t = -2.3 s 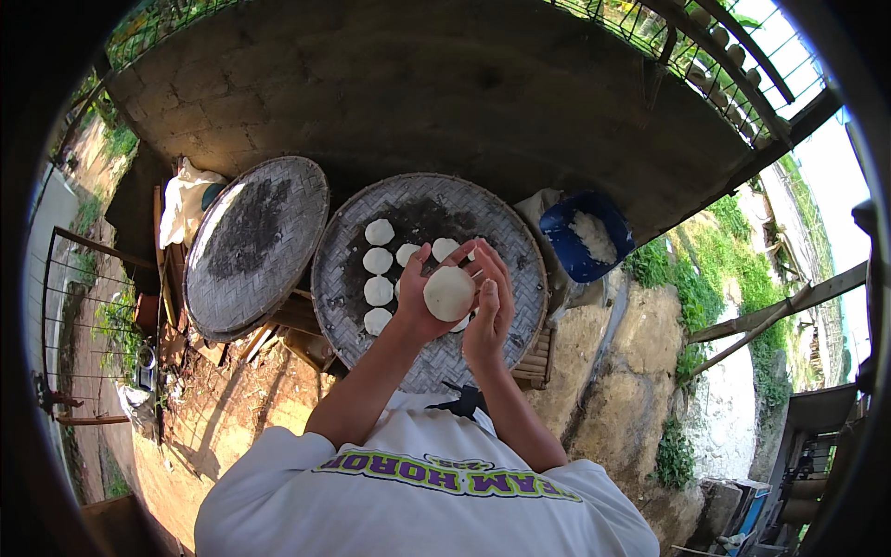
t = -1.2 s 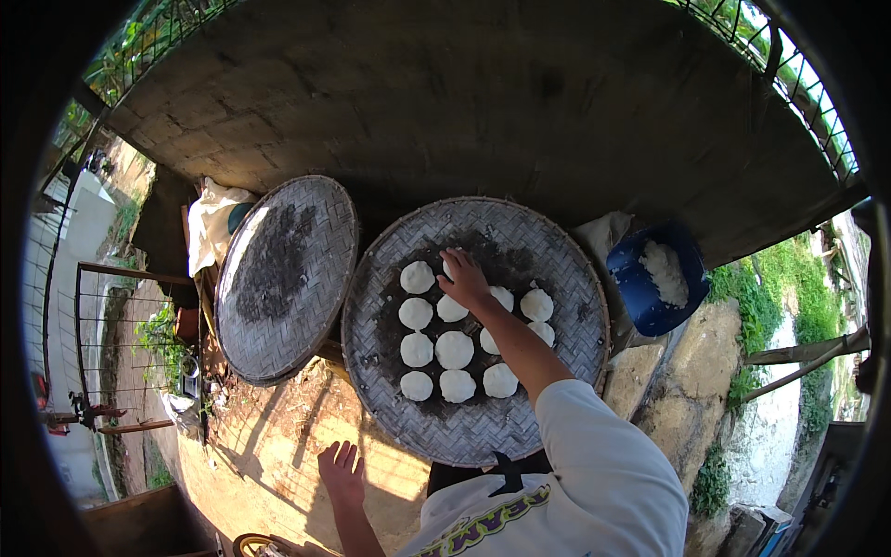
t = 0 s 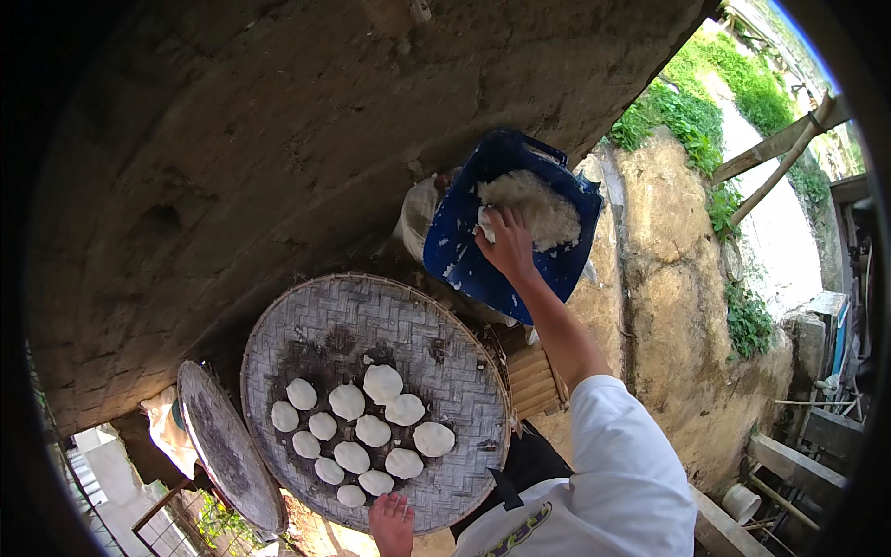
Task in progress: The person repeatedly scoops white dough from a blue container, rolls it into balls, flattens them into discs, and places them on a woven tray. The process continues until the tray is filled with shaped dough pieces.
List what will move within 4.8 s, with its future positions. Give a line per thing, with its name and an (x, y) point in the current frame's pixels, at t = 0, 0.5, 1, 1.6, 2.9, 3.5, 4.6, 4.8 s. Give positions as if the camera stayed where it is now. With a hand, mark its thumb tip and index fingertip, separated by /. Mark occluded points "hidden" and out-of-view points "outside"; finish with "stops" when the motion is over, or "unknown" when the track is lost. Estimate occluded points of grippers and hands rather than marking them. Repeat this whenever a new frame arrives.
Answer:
white dough ball: (489, 223) (495, 219) (492, 245) (486, 278) (364, 541) outside outside outside
left hand: (374, 501)/(384, 495) (373, 497)/(384, 490) (377, 494)/(387, 488) (376, 487)/(388, 481) (309, 528)/(333, 493) outside/(294, 552) (293, 545)/(318, 537) outside
right hand: (482, 228)/(488, 207) (487, 222)/(495, 209) (475, 255)/(484, 237) (469, 279)/(476, 264) (340, 546)/(333, 531) outside outside outside

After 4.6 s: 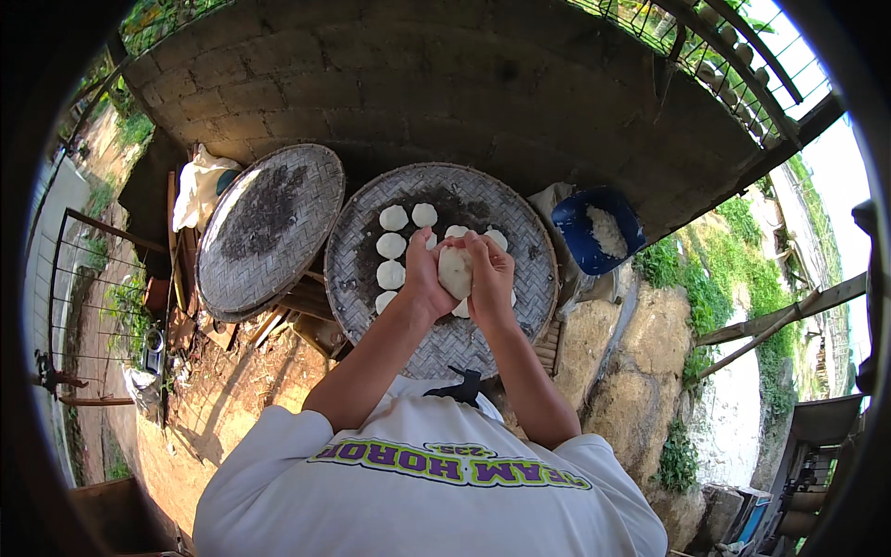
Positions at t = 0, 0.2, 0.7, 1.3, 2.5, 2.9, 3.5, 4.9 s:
white dough ball: (455, 272) (441, 277) (453, 282) (466, 268) (453, 251) (457, 257) (439, 265) (459, 273)
left hand: (426, 226)/(466, 230) (408, 226)/(455, 225) (428, 218)/(473, 223) (407, 211)/(434, 201) (424, 200)/(457, 203) (417, 212)/(458, 213) (421, 221)/(464, 215) (433, 214)/(470, 216)
right hand: (476, 245)/(455, 238) (484, 244)/(459, 235) (484, 246)/(475, 221) (495, 246)/(473, 229) (482, 228)/(468, 215) (502, 243)/(482, 214) (462, 260)/(456, 231) (488, 249)/(470, 239)

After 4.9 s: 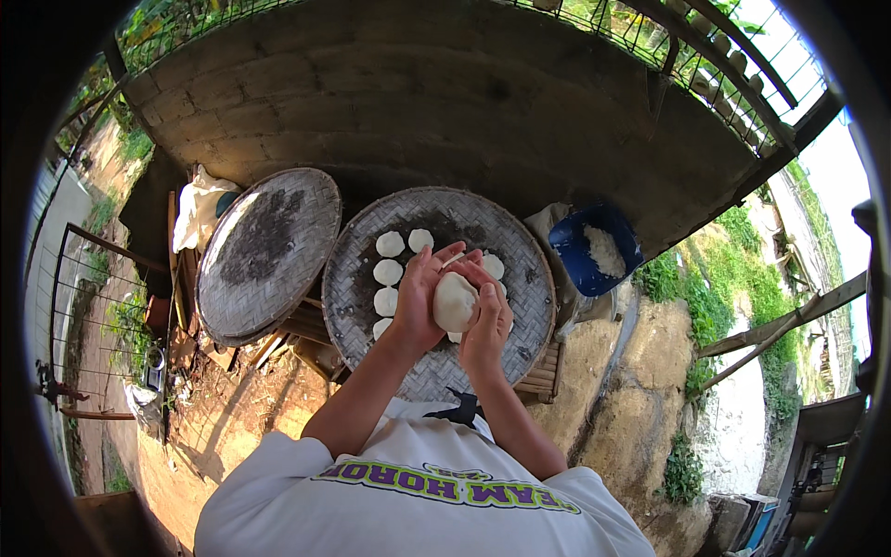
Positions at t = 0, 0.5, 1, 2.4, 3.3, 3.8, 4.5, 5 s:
white dough ball: (454, 302) (458, 312) (439, 314) (452, 237) stops
white dough ball: hidden hidden hidden hidden hidden (584, 247) (574, 257) (568, 259)
left hand: (425, 248)/(462, 248) (425, 257)/(468, 260) (416, 275)/(460, 270) (372, 363)/(377, 368) (431, 332)/(431, 342) (435, 329)/(435, 338) (427, 333)/(428, 343) (426, 335)/(430, 344)
right hand: (480, 282)/(462, 271) (470, 288)/(459, 271) (437, 314)/(450, 288) (512, 244)/(515, 235) (579, 247)/(589, 242) (575, 245)/(581, 241) (567, 255)/(574, 250) (561, 259)/(570, 251)

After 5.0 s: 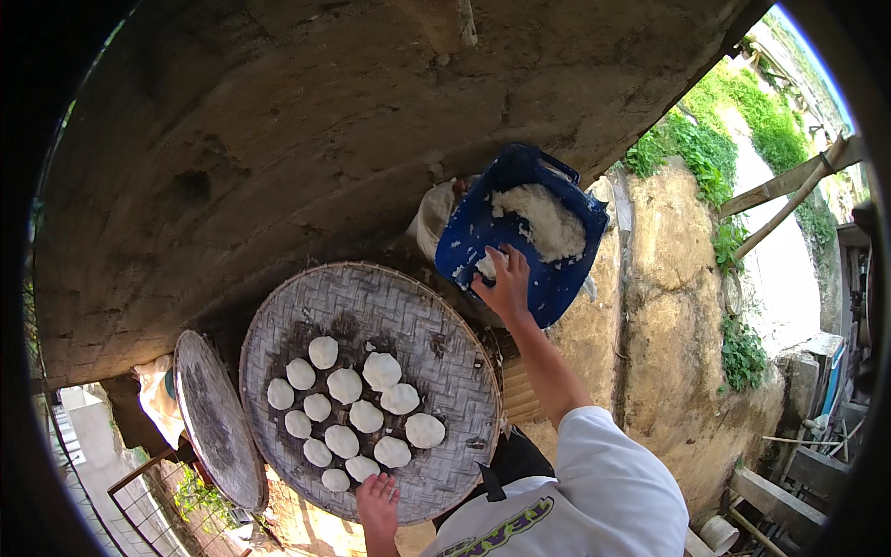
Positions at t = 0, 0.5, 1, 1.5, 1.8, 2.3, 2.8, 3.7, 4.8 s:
white dough ball: (489, 266) (502, 300) (370, 494) (327, 526) (326, 554) (329, 554) outside outside outside
left hand: (362, 481)/(375, 476) (376, 434)/(399, 419) (321, 474)/(346, 445) (282, 506)/(298, 479) (273, 523)/(295, 497) (285, 515)/(317, 507) (275, 548)/(294, 532) (282, 516)/(316, 512) (284, 534)/(318, 530)
right hand: (479, 270)/(485, 254) (523, 284)/(506, 281) (367, 487)/(358, 473) (323, 529)/(311, 513) outside/(302, 538) outside/(312, 546) outside outside outside

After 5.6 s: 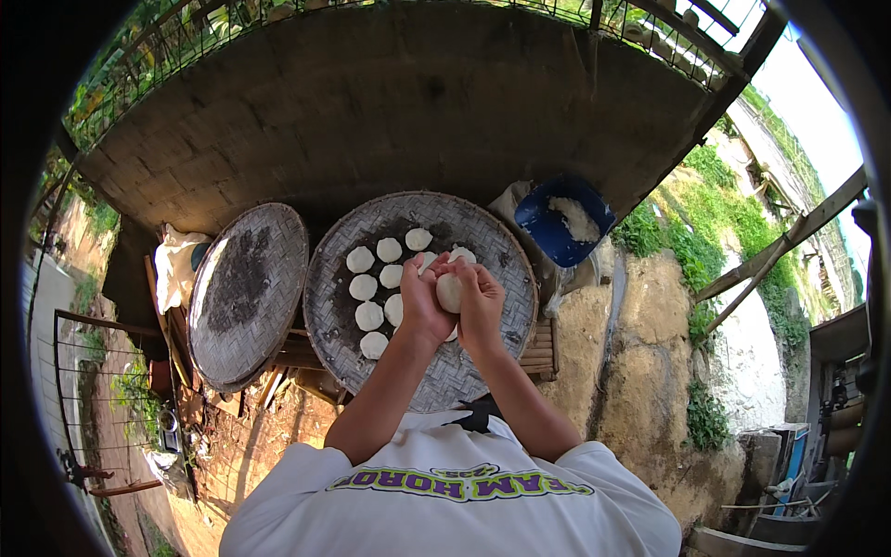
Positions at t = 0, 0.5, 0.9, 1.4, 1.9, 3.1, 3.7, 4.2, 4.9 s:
white dough ball: (451, 291) (442, 308) (464, 247) (450, 234) stops
white dough ball: hidden hidden hidden hidden hidden (556, 218) (555, 221) (535, 235) (557, 229)
left hand: (415, 255)/(448, 255) (418, 267)/(430, 262) (362, 376)/(367, 376) (390, 392)/(395, 395) (407, 363)/(410, 372) (407, 350)/(409, 358) (404, 361)/(408, 368) (408, 360)/(410, 368) (424, 344)/(426, 350)
right hand: (458, 272)/(447, 262) (453, 293)/(441, 288) (458, 236)/(462, 235) (484, 232)/(486, 221) (563, 205)/(569, 200) (567, 211)/(568, 206) (548, 217)/(549, 215) (532, 230)/(535, 229) (551, 224)/(552, 224)

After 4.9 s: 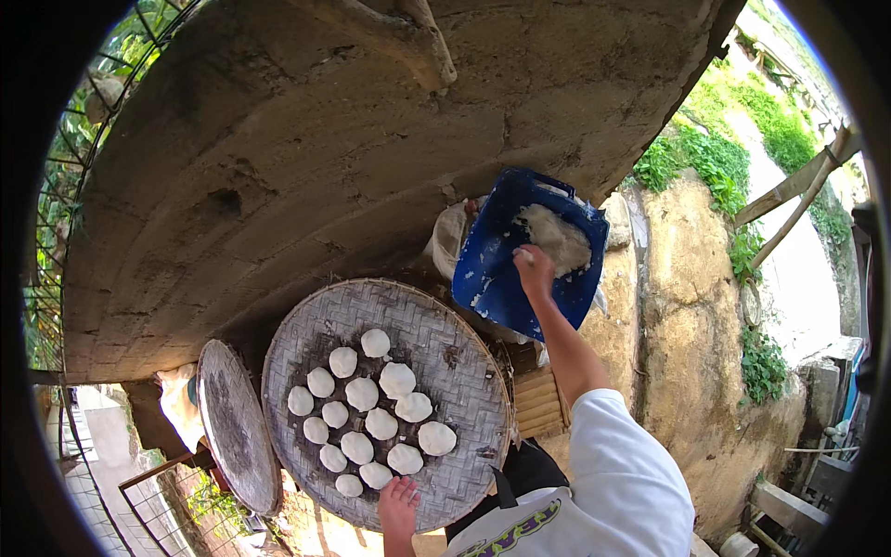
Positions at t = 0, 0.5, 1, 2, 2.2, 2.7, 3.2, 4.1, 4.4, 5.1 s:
white dough ball: (526, 258) (412, 454) (344, 530) outside outside outside (253, 532) (271, 449) (274, 450) (280, 455)
round woven bamboo tray: (238, 426) (238, 426) (238, 426) (238, 426) (238, 426) (238, 426) (238, 426) (282, 411) (275, 418) (253, 412)
left hand: (388, 483)/(397, 478) (365, 458)/(387, 428) (298, 526)/(310, 512) outside outside (244, 550)/(253, 550) (229, 525)/(238, 518) (233, 473)/(239, 472) (234, 457)/(238, 462) (196, 458)/(205, 463)
right hand: (515, 255)/(517, 251) (446, 442)/(427, 427) (342, 538)/(325, 518) outside outside outside (236, 541)/(232, 529) (266, 458)/(260, 444) (289, 452)/(294, 444) (318, 456)/(327, 456)

